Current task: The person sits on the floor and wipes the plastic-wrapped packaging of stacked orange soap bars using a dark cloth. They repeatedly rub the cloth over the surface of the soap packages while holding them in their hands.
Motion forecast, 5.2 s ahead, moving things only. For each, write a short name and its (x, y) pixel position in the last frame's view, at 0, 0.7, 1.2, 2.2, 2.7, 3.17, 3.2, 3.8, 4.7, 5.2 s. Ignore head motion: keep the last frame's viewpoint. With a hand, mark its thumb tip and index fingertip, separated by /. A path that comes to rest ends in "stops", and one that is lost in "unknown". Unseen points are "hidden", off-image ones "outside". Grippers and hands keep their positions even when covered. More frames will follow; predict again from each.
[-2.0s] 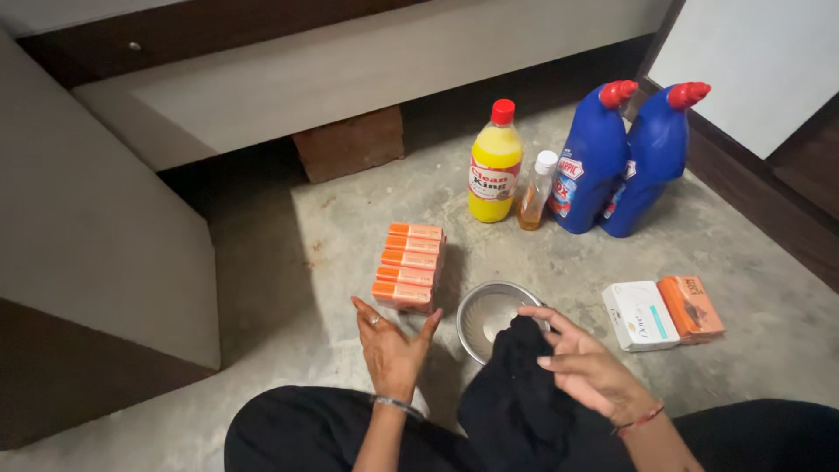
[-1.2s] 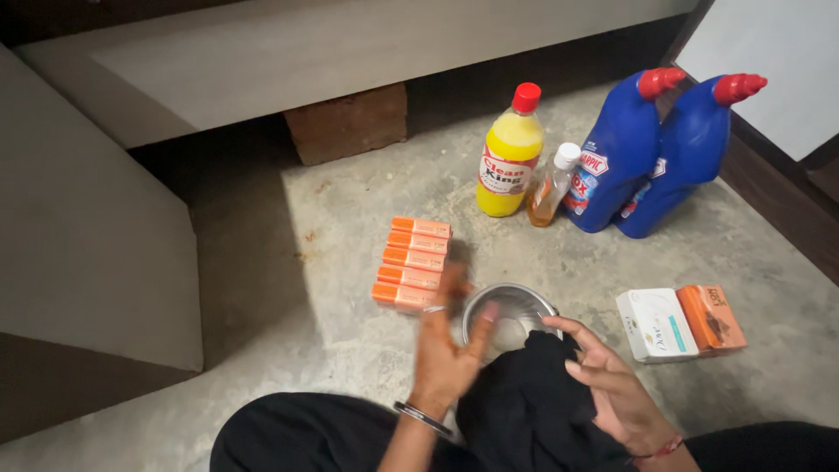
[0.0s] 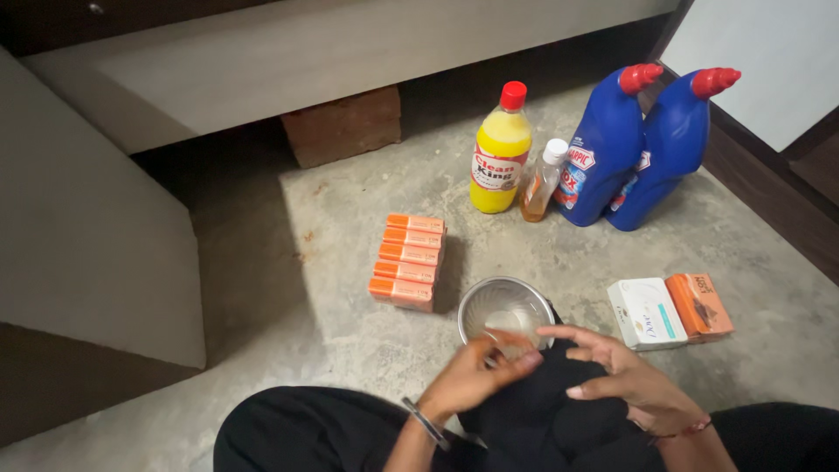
black cloth: (540, 400) (527, 395) (546, 385) (526, 395) (524, 376) (522, 414) (522, 414) (526, 395) (519, 403) (516, 395)
left hand: (526, 363)/(524, 351) (518, 339)/(509, 338) (508, 361)/(503, 348) (495, 349)/(487, 337) (485, 324)/(482, 327) (486, 331)/(485, 334) (487, 332)/(486, 335) (499, 336)/(494, 332) (488, 338)/(477, 314) (481, 342)/(475, 315)
right hand: (574, 400)/(542, 338) (570, 417)/(557, 395) (553, 337)/(539, 310) (515, 343)/(505, 329) (521, 324)/(523, 307) (514, 347)/(502, 323) (514, 346)/(502, 324) (519, 326)/(506, 311) (510, 303)/(517, 326) (512, 315)/(506, 314)

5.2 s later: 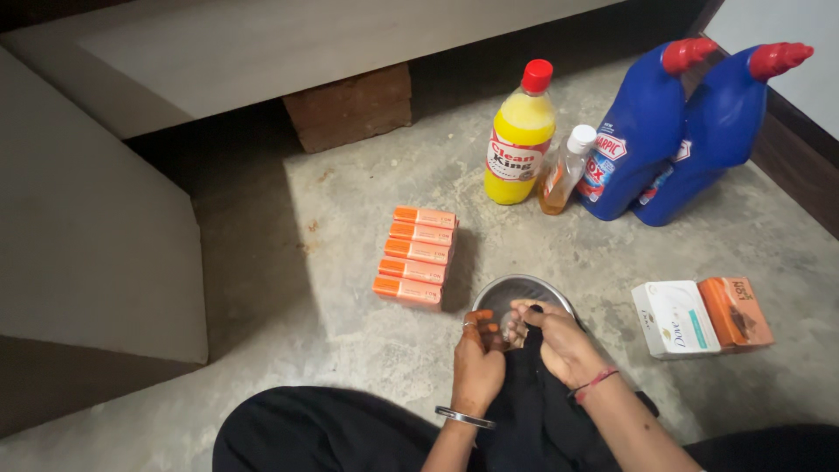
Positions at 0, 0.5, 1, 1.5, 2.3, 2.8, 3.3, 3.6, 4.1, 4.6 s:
black cloth: (531, 400) (533, 405) (531, 406) (533, 404) (538, 397) (552, 397) (541, 390) (537, 392) (528, 387) (534, 385)
peach-orange soap multipack: (416, 254) (416, 254) (416, 254) (416, 254) (416, 254) (416, 254) (416, 254) (416, 254) (416, 260) (414, 290)
left hand: (494, 343)/(488, 314) (493, 349)/(491, 316) (496, 343)/(494, 320) (499, 341)/(494, 318) (484, 327)/(450, 301) (502, 335)/(499, 336) (468, 325)/(441, 314) (455, 307)/(360, 312) (447, 285)/(381, 279) (407, 311)/(351, 268)
right hand: (528, 314)/(521, 313) (526, 292)/(533, 323) (526, 294)/(536, 323) (529, 297)/(539, 324) (545, 334)/(534, 308) (554, 343)/(542, 307) (573, 337)/(552, 301) (559, 339)/(549, 306) (549, 341)/(541, 312) (567, 329)/(556, 298)

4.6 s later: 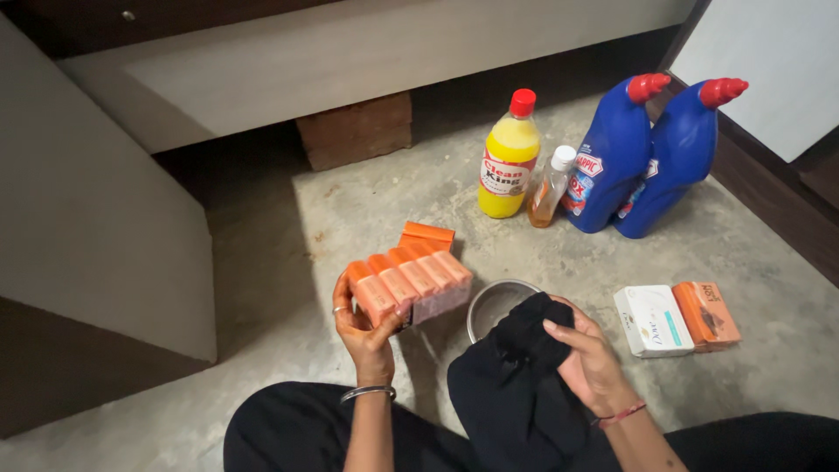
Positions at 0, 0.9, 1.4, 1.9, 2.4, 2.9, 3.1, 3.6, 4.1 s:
black cloth: (519, 378) (536, 421) (543, 395) (511, 360) (548, 396) (558, 395) (555, 408) (478, 341) (473, 328)
peach-orange soap multipack: (409, 285) (473, 362) (442, 356) (455, 348) (470, 372) (457, 365) (449, 355) (466, 371) (460, 370)
left hand: (403, 307)/(352, 269) (410, 356)/(451, 319) (380, 347)/(428, 314) (411, 355)/(458, 330) (420, 360)/(459, 336) (401, 357)/(441, 324) (412, 347)/(435, 321) (432, 348)/(464, 324) (422, 341)/(462, 311)
right hand: (548, 325)/(538, 298) (540, 345)/(526, 331) (557, 354)/(590, 332) (462, 418)/(459, 372) (565, 364)/(557, 338) outside/(560, 451) (646, 457)/(598, 430) (491, 365)/(494, 334) (491, 370)/(478, 333)

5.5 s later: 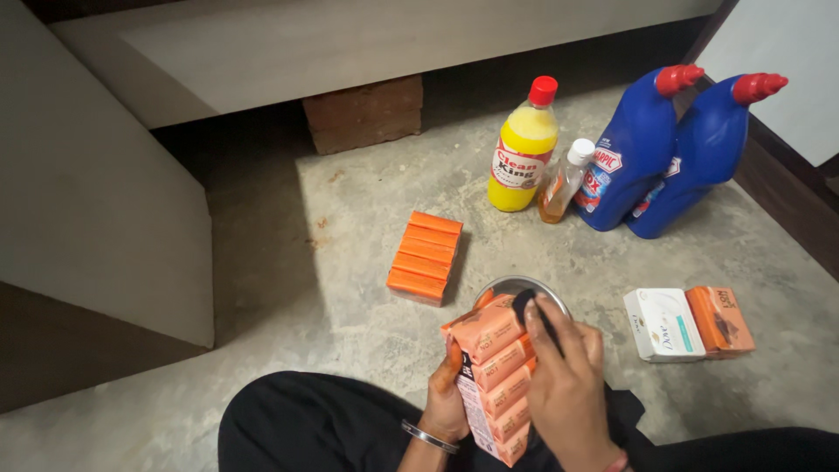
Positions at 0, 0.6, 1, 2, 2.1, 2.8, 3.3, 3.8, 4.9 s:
black cloth: (527, 308) (533, 317) (493, 351) (498, 360) (500, 359) (505, 357) (532, 343) (553, 327) (547, 330)
left hand: (449, 341)/(496, 316) (464, 346)/(495, 329) (459, 342)/(492, 322) (437, 324)/(485, 294) (443, 325)/(486, 299) (444, 323)/(486, 297) (440, 325)/(490, 294) stops
right hand: (539, 358)/(528, 307) (546, 364)/(526, 312) (505, 394)/(487, 344) (511, 403)/(481, 355) (511, 403)/(482, 353) (517, 391)/(483, 349) (541, 375)/(513, 333) (557, 353)/(536, 319) (554, 352)/(534, 322)

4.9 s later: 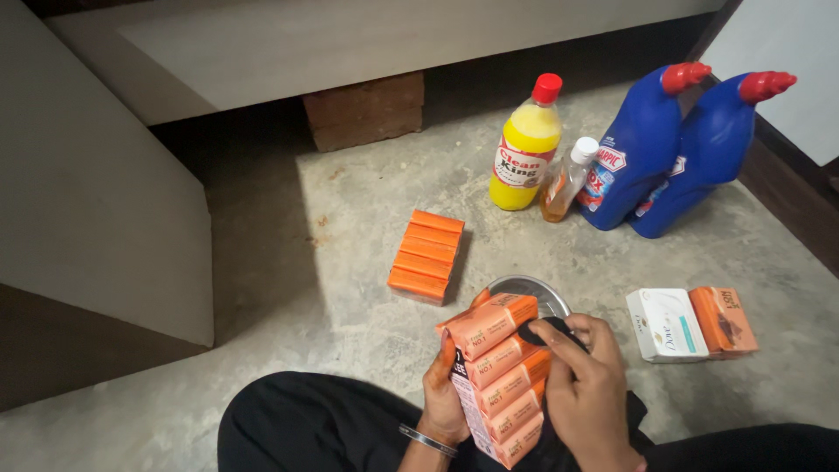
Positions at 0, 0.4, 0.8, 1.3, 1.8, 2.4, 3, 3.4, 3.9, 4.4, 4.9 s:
black cloth: (551, 332) (568, 317) (548, 309) (543, 315) (536, 339) (525, 340) (505, 347) (506, 351) (513, 350) (517, 344) (536, 341)
left hand: (443, 332)/(490, 293) (438, 335)/(489, 295) (452, 341)/(496, 313) (440, 347)/(494, 302) (428, 335)/(485, 296) (465, 336)/(511, 317) (455, 324)/(501, 312) (468, 328)/(507, 316) (475, 330)/(511, 319) (478, 328)/(517, 320) (472, 330)/(514, 328)
right hand: (558, 353)/(537, 324) (579, 343)/(568, 308) (562, 350)/(550, 303) (553, 355)/(548, 317) (534, 384)/(535, 336) (531, 395)/(510, 322) (524, 406)/(477, 341) (517, 392)/(493, 340) (522, 389)/(502, 344) (527, 385)/(504, 331) (543, 376)/(529, 326)

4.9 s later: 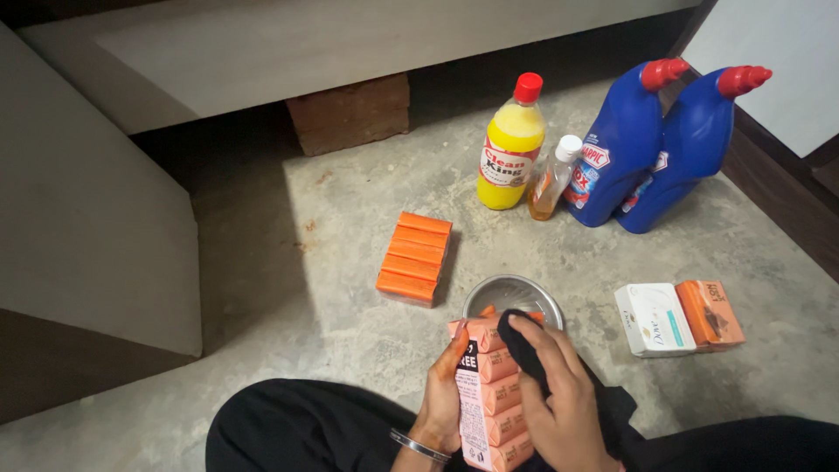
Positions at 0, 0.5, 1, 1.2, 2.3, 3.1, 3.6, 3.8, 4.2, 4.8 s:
black cloth: (522, 341) (509, 346) (511, 343) (552, 321) (507, 357) (503, 365) (547, 341) (535, 347) (507, 371) (514, 367)
peach-orange soap multipack: (494, 391) (483, 381) (492, 393) (500, 389) (489, 382) (472, 379) (483, 370) (482, 365) (480, 360) (481, 353)
left hand: (459, 332)/(501, 329) (436, 322)/(481, 306) (460, 338)/(500, 317) (448, 341)/(494, 316) (446, 343)/(490, 305) (412, 328)/(471, 295) (416, 327)/(474, 292) (422, 332)/(473, 293) (427, 340)/(474, 301) (425, 332)/(473, 298)
right hand: (530, 376)/(515, 327) (523, 383)/(490, 341) (524, 387)/(496, 334) (556, 370)/(535, 312) (512, 410)/(482, 343) (510, 421)/(477, 355) (556, 381)/(524, 326) (541, 393)/(518, 337) (508, 398)/(494, 366) (519, 390)/(503, 359)

